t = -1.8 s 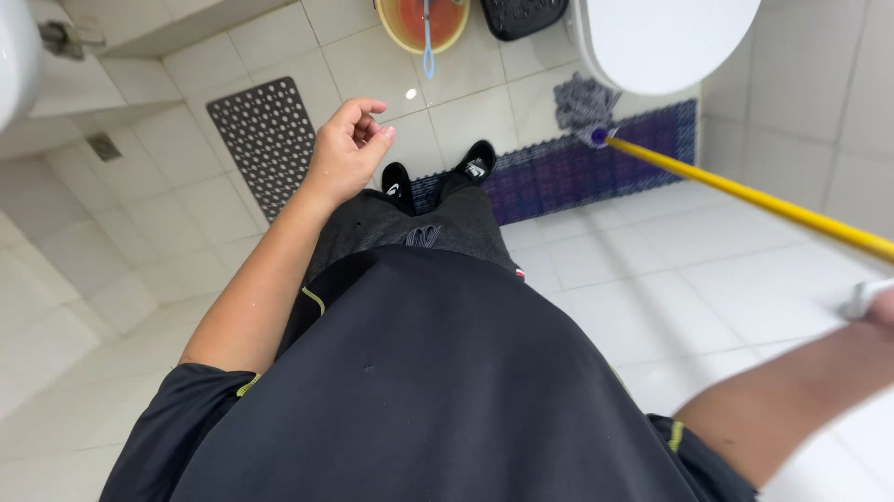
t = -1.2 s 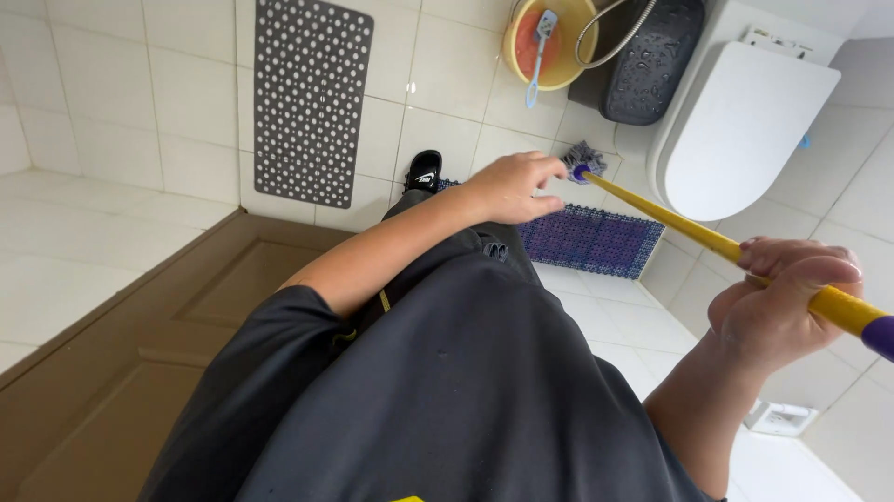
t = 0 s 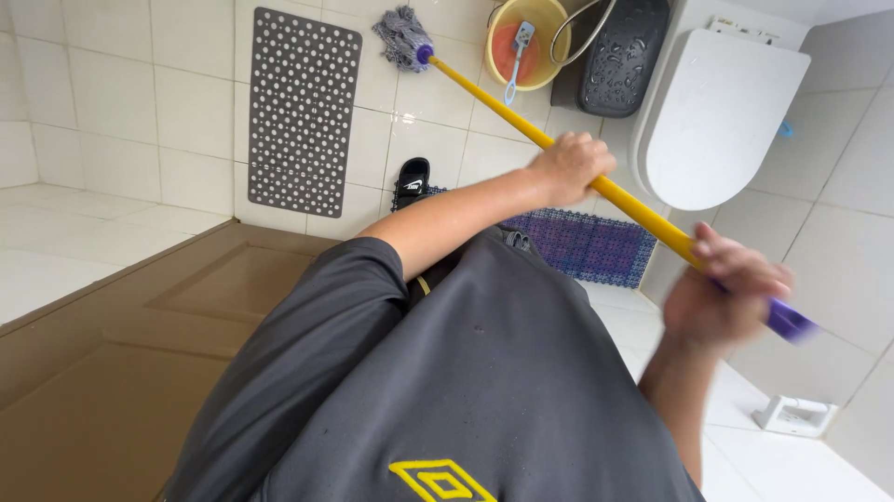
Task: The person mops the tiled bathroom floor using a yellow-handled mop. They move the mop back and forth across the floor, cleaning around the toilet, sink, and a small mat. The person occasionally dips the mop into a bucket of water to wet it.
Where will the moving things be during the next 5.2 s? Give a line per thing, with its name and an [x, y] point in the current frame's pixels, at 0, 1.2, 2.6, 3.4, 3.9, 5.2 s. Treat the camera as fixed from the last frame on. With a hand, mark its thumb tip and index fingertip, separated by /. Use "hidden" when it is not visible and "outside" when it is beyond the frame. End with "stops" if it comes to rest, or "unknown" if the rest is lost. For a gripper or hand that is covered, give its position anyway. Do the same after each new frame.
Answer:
yellow-handled mop: [538, 137] [413, 49] [383, 61] [525, 125] [460, 60] [429, 71]
left hand: [604, 196]/[602, 184] [497, 94]/[502, 100] [458, 99]/[464, 99] [616, 218]/[617, 217] [545, 108]/[543, 110] [494, 125]/[495, 126]
right hand: [772, 295]/[729, 287] [534, 112]/[526, 119] [486, 113]/[480, 118] [693, 251]/[676, 266] [594, 118]/[591, 129] [530, 140]/[524, 148]

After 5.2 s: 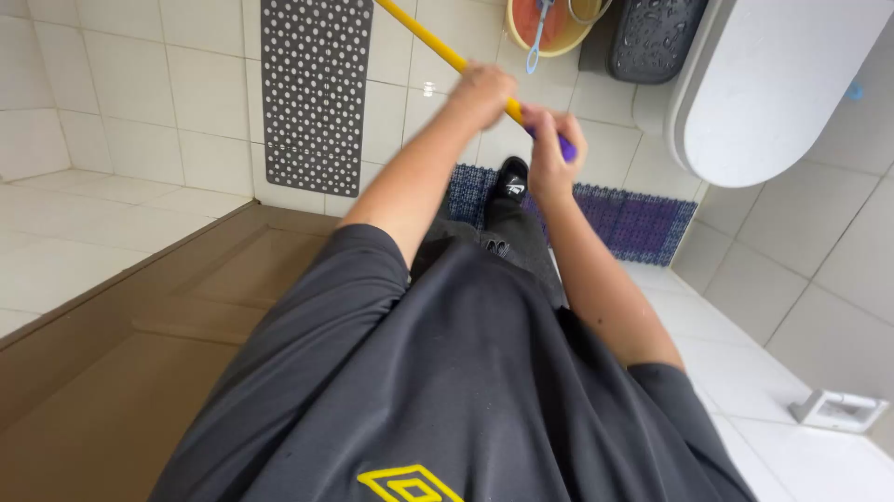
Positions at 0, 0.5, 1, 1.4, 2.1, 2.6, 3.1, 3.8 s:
yellow-handled mop: [433, 43] [498, 65] [653, 177] [596, 164] [735, 218] [841, 289] [780, 258] [569, 147]
left hand: [508, 100]/[510, 100] [615, 130]/[615, 130] [784, 265]/[775, 254] [703, 251]/[696, 243] [804, 303]/[806, 287] outside outside [674, 236]/[684, 236]
right hand: [546, 122]/[540, 130] [701, 163]/[675, 173] outside [831, 306]/[801, 310] outside unknown

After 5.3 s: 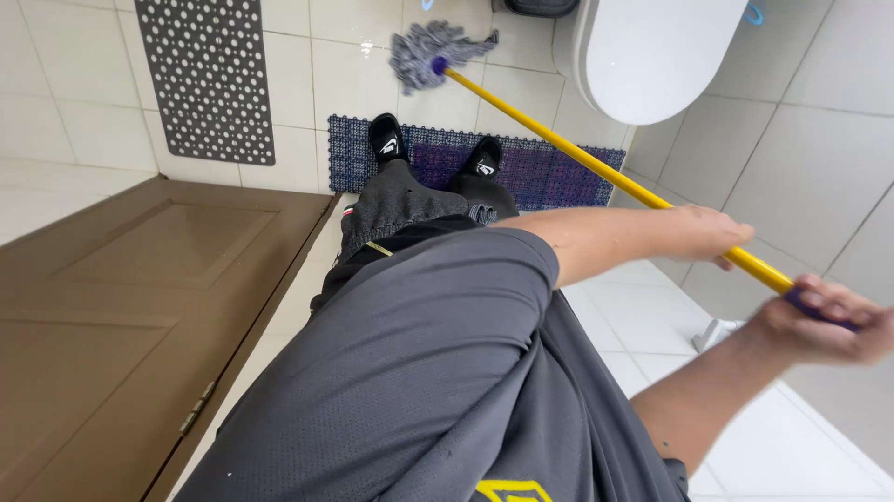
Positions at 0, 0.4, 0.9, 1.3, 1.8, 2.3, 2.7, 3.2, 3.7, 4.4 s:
yellow-handled mop: [594, 165] [403, 91] [429, 104] [598, 181] [577, 151] [413, 121] [559, 155] [776, 223] [633, 227] [652, 285]
left hand: [730, 268]/[729, 244] [522, 170]/[522, 153] [571, 170]/[555, 153] [735, 291]/[740, 270] [736, 204]/[741, 201] [515, 152]/[520, 133] [668, 223]/[660, 201] [756, 299]/[763, 279] [566, 250]/[567, 241] [568, 304]/[574, 294]
right hand: outside/[843, 320] [594, 200]/[593, 211] [670, 216]/[642, 240] outside/[860, 369] outside/[876, 268] [621, 167]/[624, 178] [822, 304]/[796, 311] [848, 365]/[843, 396] [481, 270]/[515, 288] [616, 347]/[589, 354]

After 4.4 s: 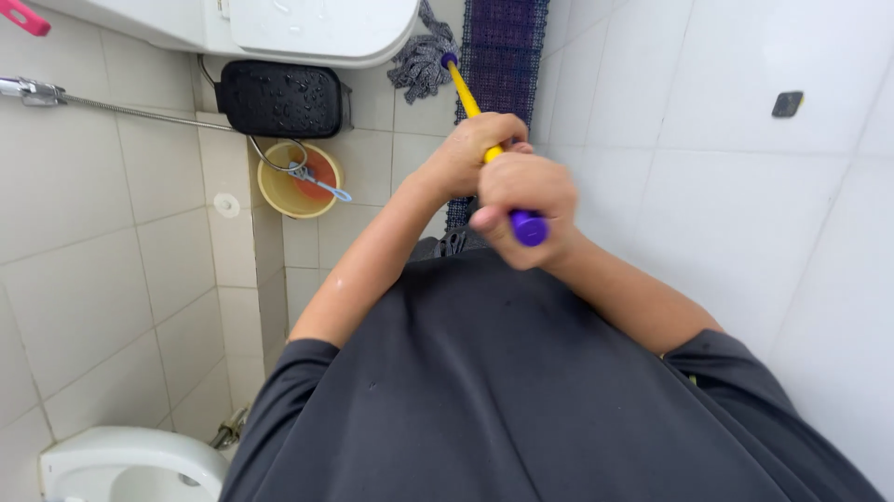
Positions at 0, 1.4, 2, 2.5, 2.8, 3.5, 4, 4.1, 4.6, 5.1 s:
yellow-handled mop: [469, 103] [478, 362] [459, 278] [430, 161] [446, 221] [464, 288] [425, 154] [419, 159] [447, 385] [467, 368]
left hand: [528, 151]/[517, 143] [492, 447]/[492, 430] [483, 397]/[479, 387] [439, 232]/[448, 220] [467, 312]/[476, 298] [467, 402]/[473, 392] [450, 218]/[448, 207] [457, 217]/[444, 204] [463, 432]/[472, 422] [487, 470]/[487, 458]
right hand: [471, 212]/[498, 217] outside [481, 427]/[492, 402] [436, 263]/[445, 244] [478, 347]/[476, 326] [485, 448]/[490, 428] [415, 268]/[432, 247] [411, 268]/[431, 248] outside outside

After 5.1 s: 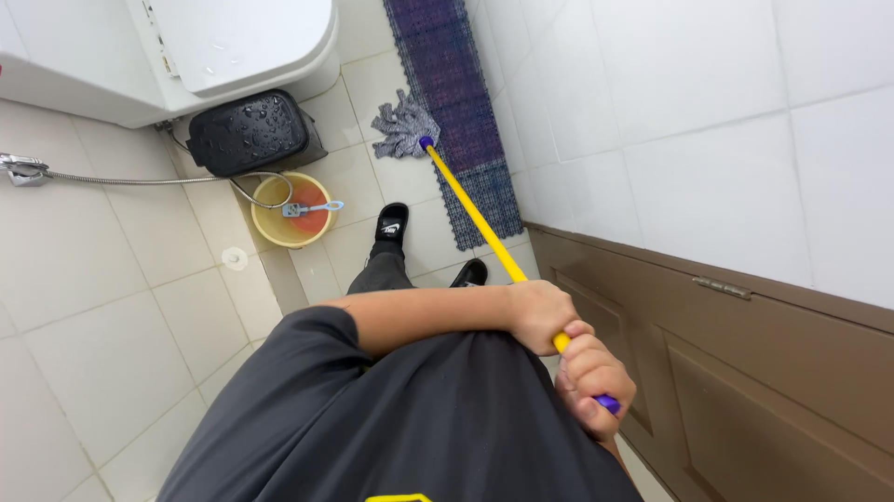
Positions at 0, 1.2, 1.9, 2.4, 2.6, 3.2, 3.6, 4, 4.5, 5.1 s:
yellow-handled mop: [485, 230] [408, 97] [326, 46] [276, 7] [284, 2] [385, 61] [363, 48] [333, 58] [330, 37] [320, 44]
left hand: [556, 347]/[552, 336] [461, 199]/[464, 190] [357, 97]/[351, 91] [288, 0]/[292, 3] outside [453, 124]/[431, 119] [440, 145]/[435, 138] [406, 152]/[389, 144] [392, 134]/[378, 124] [414, 137]/[398, 127]
right hand: [582, 404]/[580, 395] [465, 206]/[462, 207] [644, 142]/[672, 121] unknown

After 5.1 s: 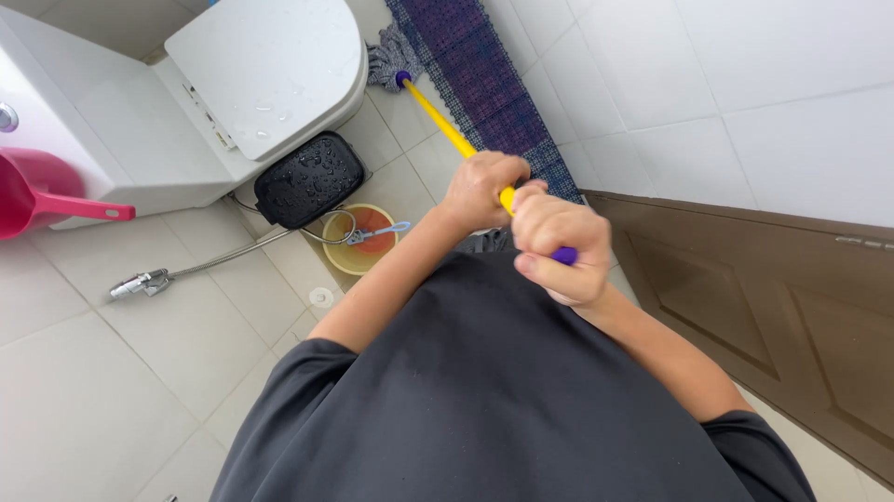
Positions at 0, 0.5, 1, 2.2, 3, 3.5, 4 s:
yellow-handled mop: [458, 142] outside [493, 18] [502, 176] [651, 284] [629, 295] [519, 222]
left hand: [542, 191]/[521, 184] [632, 55]/[597, 62] [553, 69]/[533, 75] [573, 215]/[548, 200] [688, 310]/[678, 298] [740, 414]/[713, 381] [552, 263]/[554, 248]
right hand: [519, 263]/[549, 267] [737, 238]/[775, 244] [597, 103]/[604, 122] [619, 283]/[623, 293] [762, 374]/[751, 371] [761, 416]/[750, 392] [575, 296]/[570, 276]

